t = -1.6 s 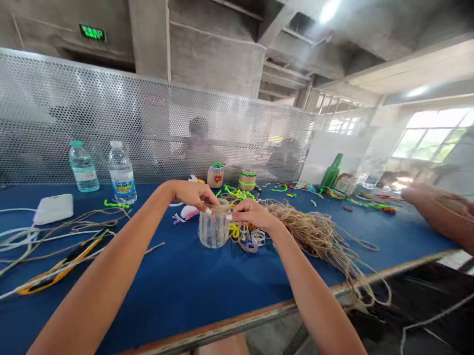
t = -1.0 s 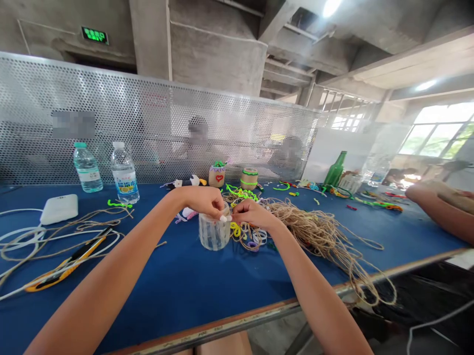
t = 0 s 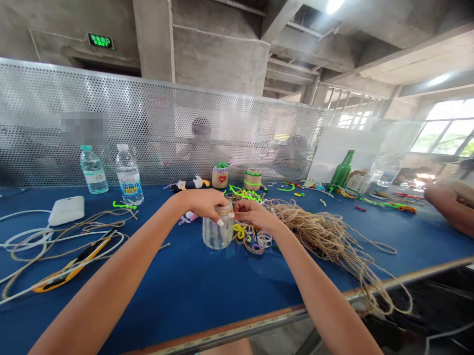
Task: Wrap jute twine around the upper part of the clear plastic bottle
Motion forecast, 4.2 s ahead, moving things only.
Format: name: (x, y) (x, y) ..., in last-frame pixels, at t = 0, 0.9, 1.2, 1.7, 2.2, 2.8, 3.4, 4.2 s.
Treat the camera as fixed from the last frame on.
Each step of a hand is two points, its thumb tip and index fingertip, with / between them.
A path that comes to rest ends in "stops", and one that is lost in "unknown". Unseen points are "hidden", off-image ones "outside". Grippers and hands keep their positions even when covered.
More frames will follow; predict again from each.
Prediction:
clear cut plastic bottle: (217, 230) (213, 228) (211, 226) (212, 228) (211, 229) (212, 228) (208, 228) (210, 231)
jute twine strand: (231, 211) (225, 213) (223, 211) (223, 215) (223, 213) (223, 213) (215, 215) (218, 220)
left hand: (220, 223)/(216, 214) (211, 215)/(209, 220) (208, 218)/(213, 222) (209, 218)/(215, 222) (208, 217)/(211, 223) (207, 217)/(214, 221) (201, 215)/(205, 223) (204, 218)/(214, 224)
right hand: (228, 217)/(238, 215) (219, 221)/(233, 220) (216, 221)/(230, 220) (217, 221)/(231, 221) (216, 221)/(230, 222) (217, 220)/(229, 221) (215, 214)/(225, 221) (219, 218)/(230, 225)

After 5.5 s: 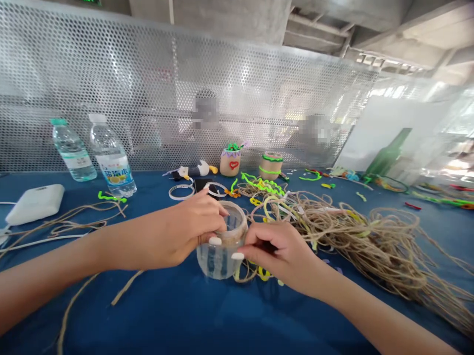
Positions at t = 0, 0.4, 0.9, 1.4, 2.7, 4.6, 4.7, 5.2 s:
clear cut plastic bottle: (221, 247) (218, 241) (224, 240) (223, 238) hidden (180, 242) (181, 242) (174, 244)
tangled bundle of jute twine: (378, 245) (378, 245) (378, 245) (378, 245) hidden (340, 209) stops
jute twine strand: (237, 240) (230, 239) (233, 235) (234, 235) hidden (196, 223) (197, 227) (191, 232)
left hand: (218, 238)/(224, 252) (217, 250)/(217, 247) (225, 248)/(238, 237) (212, 228)/(218, 239) unknown
right hand: (236, 247)/(259, 259) (236, 244)/(255, 261) (240, 239)/(263, 253) (243, 241)/(264, 259) unknown

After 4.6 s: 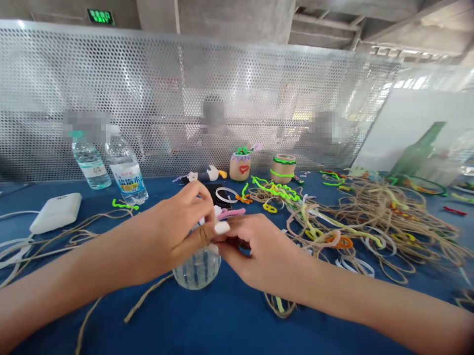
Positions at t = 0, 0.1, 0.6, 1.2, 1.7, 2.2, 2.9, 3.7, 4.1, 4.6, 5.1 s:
jute twine strand: (213, 237) (213, 241) (207, 245) (211, 238) (212, 244) (215, 241) (214, 247) (212, 251) (211, 249) (210, 246) (212, 244)
left hand: (218, 228)/(214, 224) (222, 218)/(222, 215) (209, 220)/(217, 230) (217, 218)/(217, 228) (211, 231)/(228, 235) (220, 250)/(224, 223) unknown
right hand: (224, 249)/(223, 264) (223, 249)/(226, 263) (221, 244)/(224, 259) (219, 237)/(226, 247) (219, 242)/(225, 256) (224, 243)/(227, 257) (224, 252)/(234, 269) (228, 250)/(237, 268) (223, 251)/(232, 271) (222, 249)/(226, 267) (224, 246)/(228, 264)

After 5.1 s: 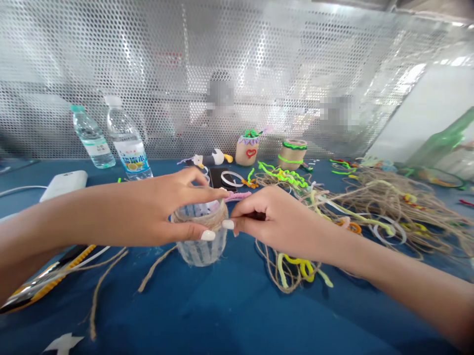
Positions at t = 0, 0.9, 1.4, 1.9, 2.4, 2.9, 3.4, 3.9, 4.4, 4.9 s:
clear cut plastic bottle: (201, 234) (209, 231) (211, 237) (212, 237) (212, 239) (208, 242) (210, 239) (208, 242) (204, 238) (204, 235)
jute twine strand: (220, 221) (224, 225) (226, 233) (228, 233) (232, 225) (225, 236) (225, 234) (228, 231) (221, 231) (223, 229)
left hand: (210, 228)/(227, 195) (212, 229)/(238, 197) (203, 236)/(242, 212) (214, 239)/(236, 196) (233, 239)/(242, 204) (203, 248)/(240, 200) (211, 247)/(244, 207) (221, 247)/(244, 207) (209, 244)/(236, 198) (214, 235)/(233, 192)
right hand: (233, 224)/(236, 241) (233, 230)/(251, 249) (243, 231)/(267, 250) (249, 233)/(275, 249) (248, 228)/(266, 249) (244, 231)/(255, 256) (241, 232)/(261, 259) (245, 237)/(264, 261) (243, 230)/(261, 251) (236, 232)/(248, 254)

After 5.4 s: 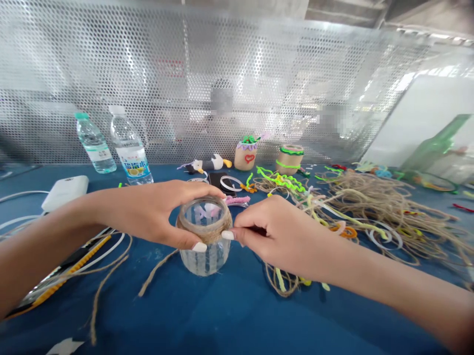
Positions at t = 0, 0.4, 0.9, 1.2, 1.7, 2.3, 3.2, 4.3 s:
clear cut plastic bottle: (204, 238) (204, 238) (207, 243) (208, 239) (208, 247) (206, 251) (208, 244) (210, 242)
jute twine strand: (219, 232) (223, 227) (224, 236) (226, 229) (224, 240) (225, 244) (227, 237) (228, 232)
left hand: (208, 233)/(227, 198) (215, 243)/(231, 198) (211, 255)/(242, 209) (220, 242)/(237, 195) (206, 259)/(238, 206) (206, 252)/(235, 209) (211, 251)/(242, 205) (217, 243)/(247, 207)
right hand: (244, 231)/(262, 249) (234, 233)/(247, 252) (239, 246)/(259, 264) (237, 237)/(255, 256) (240, 242)/(259, 265) (238, 245)/(258, 267) (245, 240)/(260, 264) (237, 238)/(248, 261)

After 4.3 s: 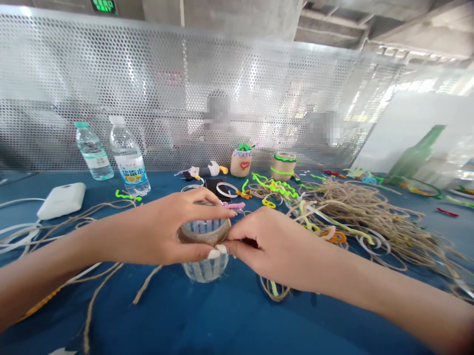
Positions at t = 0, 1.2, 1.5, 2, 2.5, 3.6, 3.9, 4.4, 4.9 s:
left hand: (211, 248)/(239, 213) (219, 249)/(241, 209) (207, 250)/(233, 208) (209, 245)/(234, 208) (213, 244)/(231, 207) (215, 244)/(227, 198) (200, 251)/(227, 209) (214, 246)/(231, 212) (207, 254)/(237, 216)
right hand: (230, 243)/(240, 266) (230, 243)/(245, 263) (235, 243)/(252, 261) (238, 242)/(257, 258) (240, 235)/(255, 250) (237, 236)/(252, 252) (241, 241)/(255, 261) (239, 244)/(257, 261) (236, 248)/(250, 270)

